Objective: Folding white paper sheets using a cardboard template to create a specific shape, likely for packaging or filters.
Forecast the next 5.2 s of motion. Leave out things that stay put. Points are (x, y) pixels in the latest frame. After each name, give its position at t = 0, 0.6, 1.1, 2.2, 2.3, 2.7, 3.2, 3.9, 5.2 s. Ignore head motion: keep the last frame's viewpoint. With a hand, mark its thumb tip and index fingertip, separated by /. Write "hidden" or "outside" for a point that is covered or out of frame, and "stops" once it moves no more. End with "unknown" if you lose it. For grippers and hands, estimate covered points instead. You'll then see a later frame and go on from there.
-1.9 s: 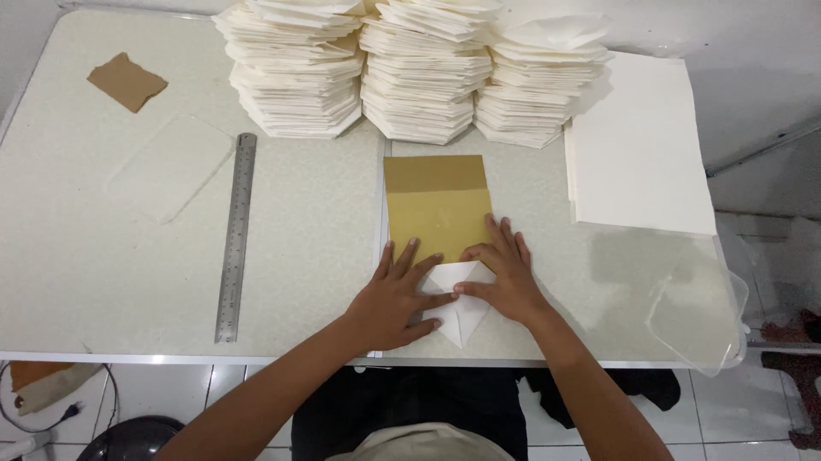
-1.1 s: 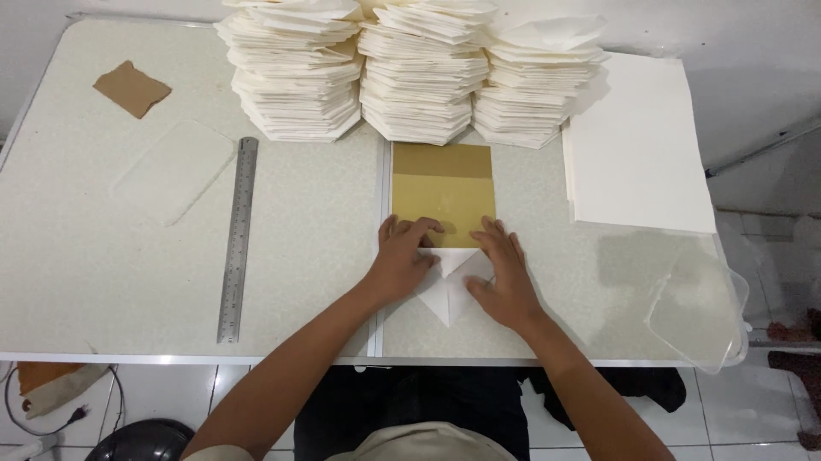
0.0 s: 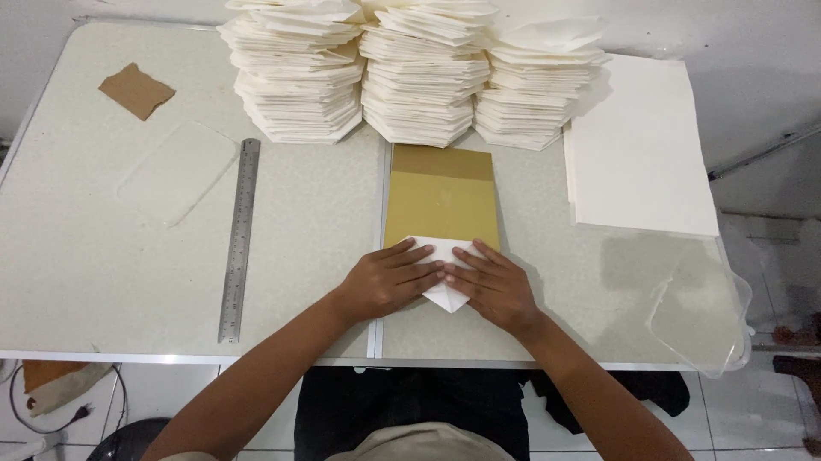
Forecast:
folded white paper bag: (445, 270) (441, 274) (442, 275) (439, 275) (438, 276) (433, 272) (429, 271) (433, 272) (440, 273)
left hand: (432, 288)/(444, 277) (436, 297)/(429, 296) (432, 289)/(427, 289) (426, 280)/(420, 281) (422, 277)/(413, 280) (421, 278)/(408, 281) (411, 280)/(408, 281) (424, 275)/(413, 239) (428, 273)/(421, 247)
right hand: (453, 295)/(439, 281) (445, 298)/(454, 300) (448, 294)/(456, 262) (439, 275)/(451, 279) (439, 270)/(452, 279) (435, 295)/(449, 285) (442, 276)/(443, 280) (440, 276)/(451, 278) (441, 292)/(457, 263)

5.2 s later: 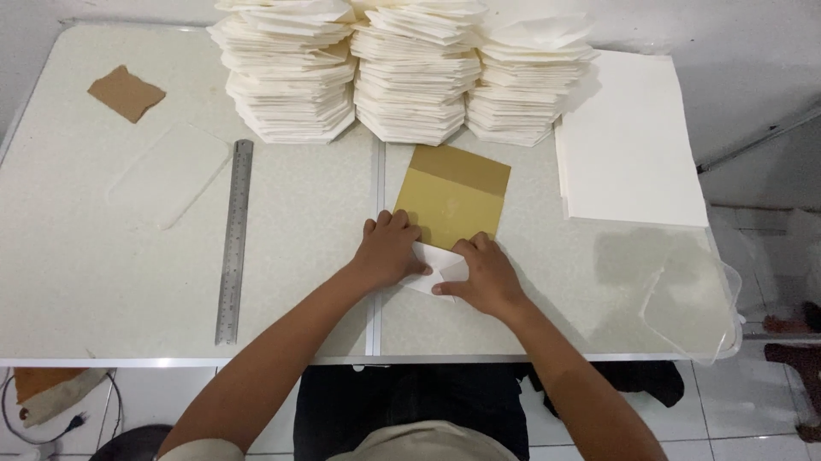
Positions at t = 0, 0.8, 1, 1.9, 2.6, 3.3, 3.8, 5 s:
tan cardboard template: (450, 207) (447, 212) (444, 214) (429, 214) (440, 210) (450, 233) (462, 249) (473, 242)
folded white paper bag: (436, 269) (433, 284) (431, 285) (431, 286) (442, 287) (434, 299) (403, 293) (375, 251)
left hand: (425, 269)/(417, 244) (417, 293)/(416, 279) (408, 288)/(413, 294) (432, 330)/(430, 309) (437, 329)/(426, 275) (401, 323)/(416, 281) (402, 277)/(373, 236) (349, 249)/(352, 265)
right hand: (438, 288)/(453, 259) (443, 302)/(450, 297) (451, 304)/(448, 300) (458, 312)/(446, 295) (444, 329)/(463, 278) (471, 219)/(499, 155) (508, 215)/(519, 221) (532, 231)/(539, 237)

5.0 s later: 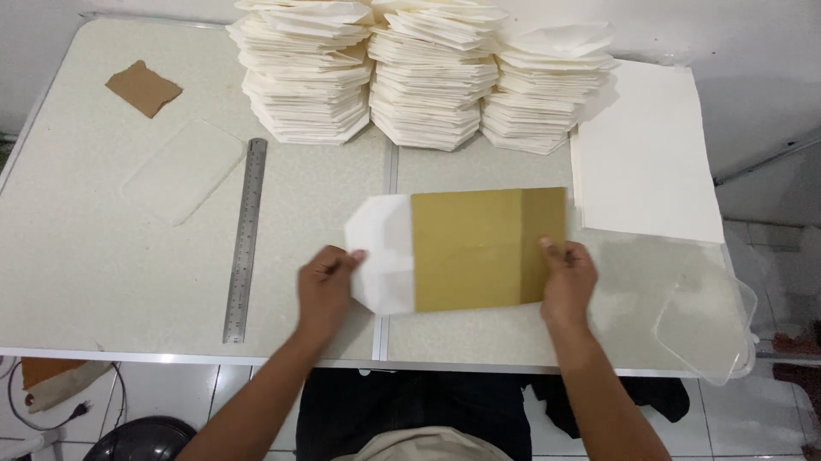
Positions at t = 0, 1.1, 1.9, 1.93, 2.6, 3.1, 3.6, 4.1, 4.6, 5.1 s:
tan cardboard template: (485, 250) (512, 271) (498, 220) stops
folded white paper bag: (385, 255) (424, 248) (475, 291) (474, 292) (471, 290) (469, 289) (469, 287) (478, 294) (466, 257) (448, 201)
left hand: (359, 252)/(361, 268) (379, 232)/(353, 206) (472, 250)/(491, 229) (472, 248)/(487, 226) (479, 291)/(467, 246) (481, 290)/(466, 243) (480, 286)/(433, 236) (460, 270)/(434, 230) (426, 210)/(431, 209) (399, 212)/(405, 215)
right hand: (544, 241)/(551, 247) (552, 282)/(574, 246) (505, 273)/(506, 238) (497, 275)/(498, 240) (472, 274)/(467, 243) (472, 264)/(488, 232) (484, 257)/(516, 236) (498, 249)/(512, 223) (506, 227)/(508, 236) (498, 224)/(532, 194)

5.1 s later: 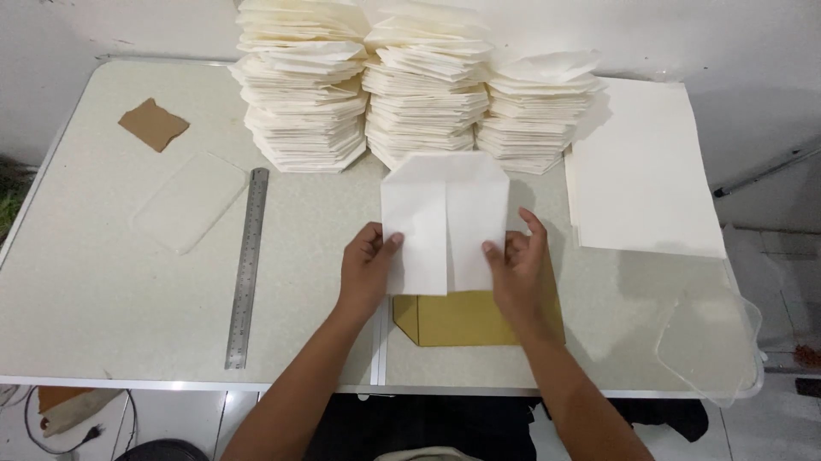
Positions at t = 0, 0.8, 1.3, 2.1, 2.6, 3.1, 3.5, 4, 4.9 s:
folded white paper bag: (445, 224) (559, 47) (567, 57) (553, 58) (565, 39) (523, 57) (521, 60) (527, 60) (567, 19)
left hand: (394, 238)/(401, 240) (439, 226)/(447, 241) (442, 229)/(447, 243) (443, 230)/(448, 244) (441, 226)/(448, 246) (441, 225)/(450, 243) (441, 226)/(452, 241) (441, 225)/(452, 242) (435, 217)/(443, 215)
right hand: (492, 247)/(525, 217) (629, 29)/(673, 62) (614, 66)/(642, 50) (634, 72)/(632, 24) (645, 19)/(635, 35) (559, 71)/(549, 72) (550, 75)/(536, 63) (556, 49)/(548, 50) outside

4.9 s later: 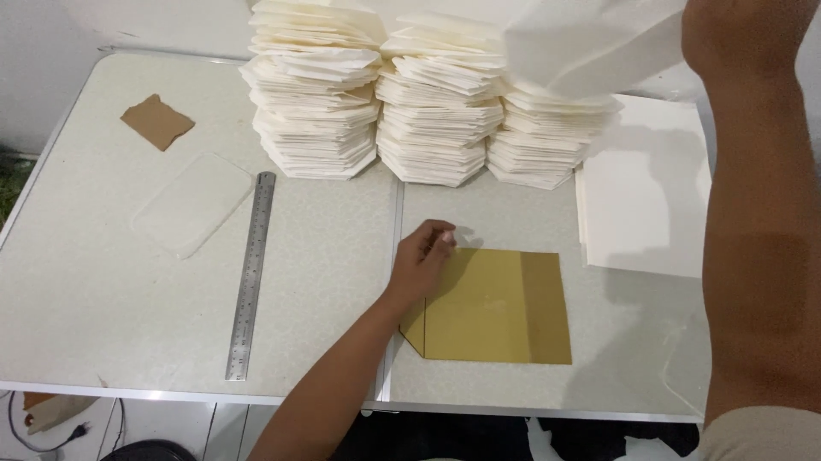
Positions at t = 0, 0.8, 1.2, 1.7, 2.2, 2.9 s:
folded white paper bag: (593, 41) (459, 179) (472, 216) (593, 22) (541, 75) (551, 79)
left hand: (446, 234)/(454, 231) (418, 233)/(417, 240) (452, 244)/(437, 216) (461, 250)/(453, 231) (459, 254)/(456, 238) (460, 258)/(457, 240)
right hand: (666, 4)/(657, 7) (430, 241)/(410, 244) (488, 181)/(489, 180) (688, 26)/(665, 12) (566, 97)/(550, 83) (576, 119)/(584, 87)

